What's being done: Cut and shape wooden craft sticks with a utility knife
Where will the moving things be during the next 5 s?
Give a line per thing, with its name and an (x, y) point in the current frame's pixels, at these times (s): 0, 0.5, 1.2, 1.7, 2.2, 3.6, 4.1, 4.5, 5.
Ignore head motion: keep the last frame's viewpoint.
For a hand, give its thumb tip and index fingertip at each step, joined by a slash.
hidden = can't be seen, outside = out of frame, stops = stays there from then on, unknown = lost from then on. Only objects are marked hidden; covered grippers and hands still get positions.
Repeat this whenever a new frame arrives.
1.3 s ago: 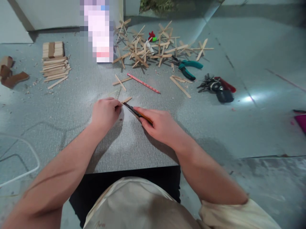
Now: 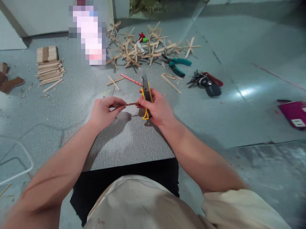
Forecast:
yellow and black utility knife: (147, 97) (162, 84) (159, 83) (162, 81) (155, 84) (149, 89) (158, 85) (158, 85) (161, 89)
wooden craft stick: (126, 104) (142, 86) (140, 82) (140, 83) (133, 90) (124, 106) (126, 108) (127, 107) (122, 103)
left hand: (122, 105)/(124, 103) (115, 104)/(119, 106) (128, 111)/(129, 106) (118, 97)/(118, 101) (53, 87)/(52, 91) (120, 109)/(122, 109) (118, 118)/(119, 123) (121, 112)/(123, 113) (118, 106)/(117, 108)
right hand: (137, 99)/(141, 93) (149, 87)/(155, 83) (147, 85)/(153, 81) (150, 84)/(155, 81) (143, 89)/(149, 84) (135, 98)/(141, 91) (142, 101)/(148, 90) (141, 101)/(148, 91) (145, 107)/(147, 98)

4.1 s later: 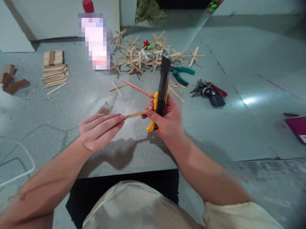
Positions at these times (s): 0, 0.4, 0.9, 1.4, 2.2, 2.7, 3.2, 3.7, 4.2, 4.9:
yellow and black utility knife: (161, 95) (162, 96) (165, 100) (135, 131) (139, 129) (142, 134) (142, 133) (142, 134) (142, 135) (141, 137)
wooden craft stick: (128, 116) (129, 115) (124, 112) (118, 111) (127, 119) (132, 127) (133, 128) (133, 129) (132, 129) (132, 131)
left hand: (119, 125)/(120, 130) (123, 120)/(125, 121) (120, 114)/(119, 116) (113, 118)/(110, 124) (127, 126)/(119, 122) (131, 129)/(126, 124) (132, 128)/(128, 125) (133, 128)/(128, 126) (133, 128)/(129, 126) (133, 129)/(130, 129)
right hand: (144, 110)/(151, 100) (143, 111)/(151, 100) (148, 117)/(150, 107) (131, 133)/(126, 122) (135, 132)/(133, 129) (130, 137)/(140, 133) (129, 136)/(142, 133) (129, 138)/(142, 134) (129, 137)/(142, 135) (129, 139)/(143, 138)

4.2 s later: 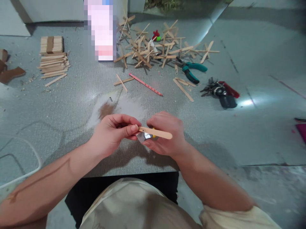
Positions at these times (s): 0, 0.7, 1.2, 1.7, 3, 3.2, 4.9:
yellow and black utility knife: (152, 135) (151, 138) (150, 138) (152, 139) (152, 138) (152, 138) (178, 120)
wooden craft stick: (143, 130) (142, 132) (142, 132) (144, 133) (143, 132) (143, 131) (136, 121)
left hand: (145, 129)/(138, 125) (144, 130)/(139, 129) (142, 130)/(138, 130) (144, 130)/(140, 129) (145, 131)/(139, 131) (145, 130)/(139, 131) (135, 120)/(129, 122)
right hand: (138, 138)/(150, 136) (139, 141)/(151, 139) (136, 142)/(152, 141) (141, 144)/(150, 141) (139, 142)/(151, 137) (140, 142)/(151, 137) (156, 125)/(150, 114)

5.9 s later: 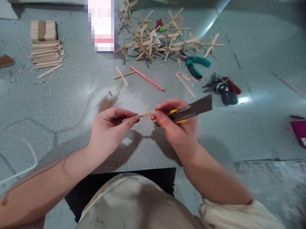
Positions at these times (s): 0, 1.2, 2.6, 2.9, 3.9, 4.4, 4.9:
yellow and black utility knife: (182, 114) (169, 103) (152, 121) (152, 121) (152, 121) (170, 124) (178, 138)
wooden craft stick: (140, 116) (131, 116) (131, 117) (132, 117) (132, 116) (132, 116) (131, 119)
left hand: (139, 119)/(136, 117) (128, 115)/(129, 116) (125, 116)/(130, 117) (125, 116)/(130, 118) (124, 116)/(129, 117) (124, 115)/(128, 117) (127, 117)/(127, 121)
right hand: (153, 114)/(156, 111) (166, 113)/(163, 102) (159, 126)/(150, 119) (159, 126)/(150, 119) (163, 127)/(150, 121) (179, 134)/(165, 122) (175, 143)/(171, 131)

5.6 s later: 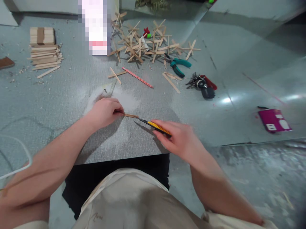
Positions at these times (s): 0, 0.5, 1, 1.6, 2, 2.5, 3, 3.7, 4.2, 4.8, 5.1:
yellow and black utility knife: (154, 126) (145, 123) (145, 122) (146, 122) (146, 123) (145, 122) (144, 123) (144, 124) (161, 123) (157, 104) (158, 100)
wooden craft stick: (125, 114) (126, 115) (126, 116) (127, 116) (127, 116) (127, 116) (128, 116) (127, 116) (127, 116) (136, 118) (136, 117)
left hand: (121, 114)/(123, 115) (121, 114)/(124, 116) (120, 114)/(125, 117) (121, 114)/(124, 116) (121, 114)/(124, 116) (119, 114)/(124, 116) (119, 114)/(124, 116) (120, 114)/(123, 117) (120, 114)/(123, 116) (131, 119)/(134, 120) (132, 120)/(133, 121)
right hand: (156, 131)/(149, 123) (148, 129)/(142, 121) (149, 126)/(143, 121) (149, 127)/(143, 122) (149, 127)/(143, 122) (149, 127)/(144, 122) (152, 128)/(146, 123) (153, 129)/(145, 123) (162, 129)/(157, 120) (146, 116)/(152, 106) (145, 113)/(153, 104)

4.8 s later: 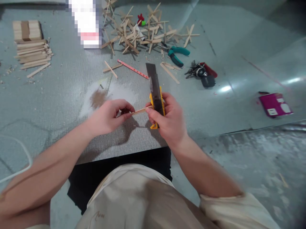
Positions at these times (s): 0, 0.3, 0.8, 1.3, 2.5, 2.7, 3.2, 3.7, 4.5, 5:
yellow and black utility knife: (156, 97) (157, 92) (156, 93) (156, 94) (154, 95) (154, 95) (150, 93) (156, 121) (149, 122) (149, 122)
wooden craft stick: (135, 113) (135, 112) (133, 113) (133, 112) (131, 114) (131, 114) (133, 115) (128, 111) stops
left hand: (130, 114)/(133, 115) (131, 115)/(132, 116) (131, 115)/(131, 118) (130, 112)/(130, 117) (124, 103)/(124, 106) (126, 106)/(126, 101) (133, 115)/(132, 100) (124, 110)/(125, 109) (124, 110)/(126, 113) (124, 110)/(126, 114)
right hand: (145, 110)/(151, 99) (144, 107)/(151, 97) (141, 107)/(150, 101) (142, 108)/(151, 101) (141, 110)/(148, 102) (141, 110)/(148, 101) (139, 102)/(147, 97) (157, 129)/(150, 117) (156, 129)/(145, 121) (156, 129)/(144, 122)

